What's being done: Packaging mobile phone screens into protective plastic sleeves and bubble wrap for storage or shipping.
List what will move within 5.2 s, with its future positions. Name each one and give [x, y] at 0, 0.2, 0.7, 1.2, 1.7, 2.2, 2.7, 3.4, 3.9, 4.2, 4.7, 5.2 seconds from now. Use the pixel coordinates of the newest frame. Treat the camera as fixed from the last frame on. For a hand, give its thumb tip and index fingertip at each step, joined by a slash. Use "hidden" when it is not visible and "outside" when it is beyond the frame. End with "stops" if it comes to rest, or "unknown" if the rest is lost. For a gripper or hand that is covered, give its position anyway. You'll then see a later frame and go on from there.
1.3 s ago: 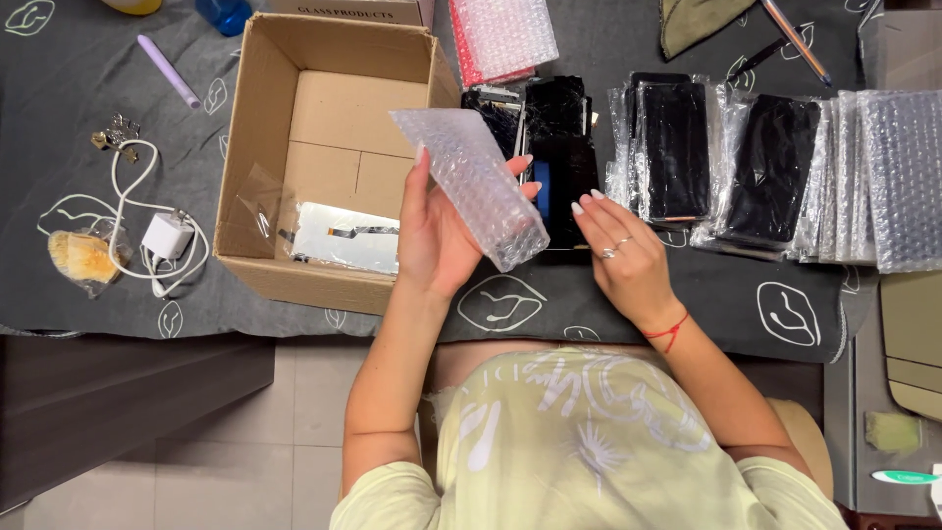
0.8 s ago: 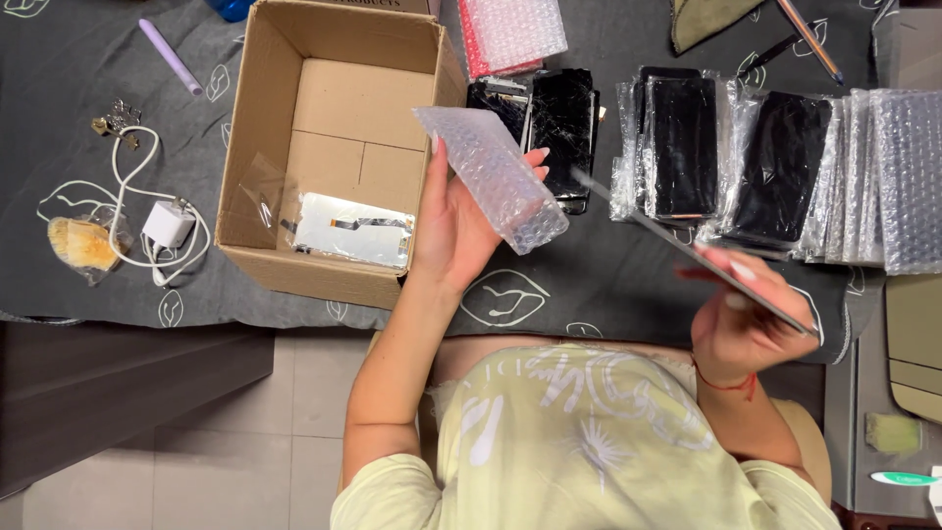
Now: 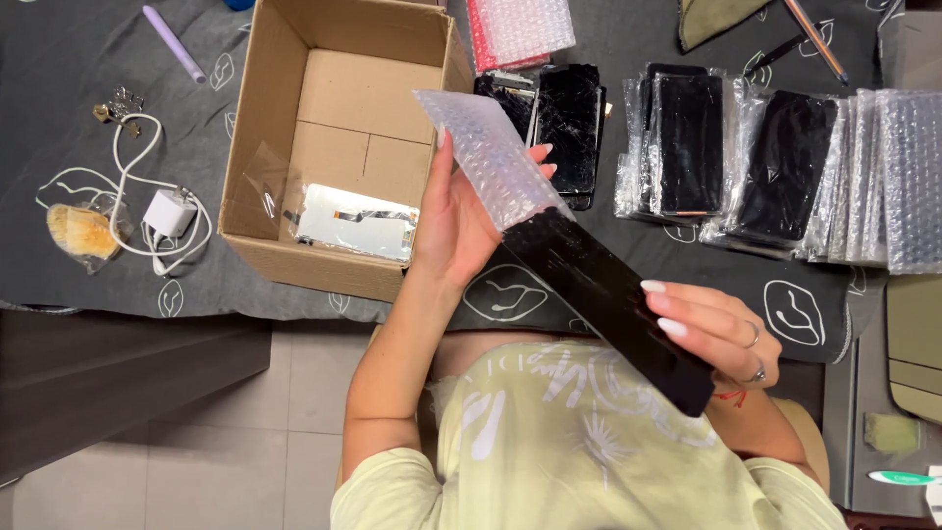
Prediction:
clear bubble wrap sleeve: [495, 159] [490, 156] [487, 163] [490, 174] [509, 171] [508, 175] [491, 180] [446, 157] [486, 170] [514, 182] [532, 188] [541, 202]
black phone screen: [606, 309] [601, 312] [597, 313] [573, 300] [576, 297] [573, 294] [564, 291] [539, 248] [536, 235] [539, 216] [559, 214] [551, 210]
left hand: [445, 137]/[507, 127] [447, 137]/[505, 131] [463, 150]/[515, 137] [484, 178]/[523, 131] [484, 209]/[543, 138] [516, 271]/[551, 135] [504, 299]/[573, 158] [501, 239]/[541, 143] [537, 249]/[575, 159] [563, 257]/[602, 176] [479, 185]/[455, 98] [497, 178]/[475, 120]
right hand: [684, 352]/[674, 326] [678, 348]/[662, 327] [674, 356]/[653, 332] [646, 358]/[624, 333] [642, 355]/[623, 327] [626, 342]/[611, 334] [617, 340]/[608, 343] [601, 315]/[601, 273] [601, 313]/[612, 246] [612, 301]/[627, 241] [630, 287]/[655, 214] [634, 278]/[667, 219]

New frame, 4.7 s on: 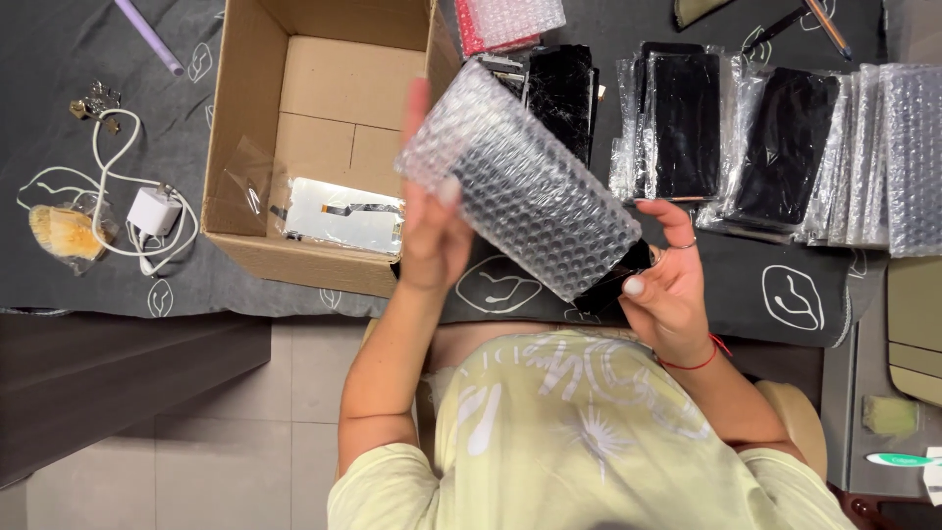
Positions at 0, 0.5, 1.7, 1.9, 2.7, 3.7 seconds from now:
clear bubble wrap sleeve: [518, 181] [528, 195] [582, 207] [585, 210] [616, 211] [777, 280]
black phone screen: [548, 206] [539, 202] [585, 208] [588, 211] [618, 212] [777, 280]
left hand: [461, 180]/[435, 88] [481, 172]/[456, 110] [541, 187]/[544, 168] [551, 193]/[553, 174] [632, 237]/[613, 204] [731, 295]/[709, 274]
right hand: [621, 281]/[647, 204] [627, 271]/[659, 208] [630, 285]/[655, 238] [621, 289]/[645, 240] [682, 267]/[703, 222] [828, 297]/[858, 289]

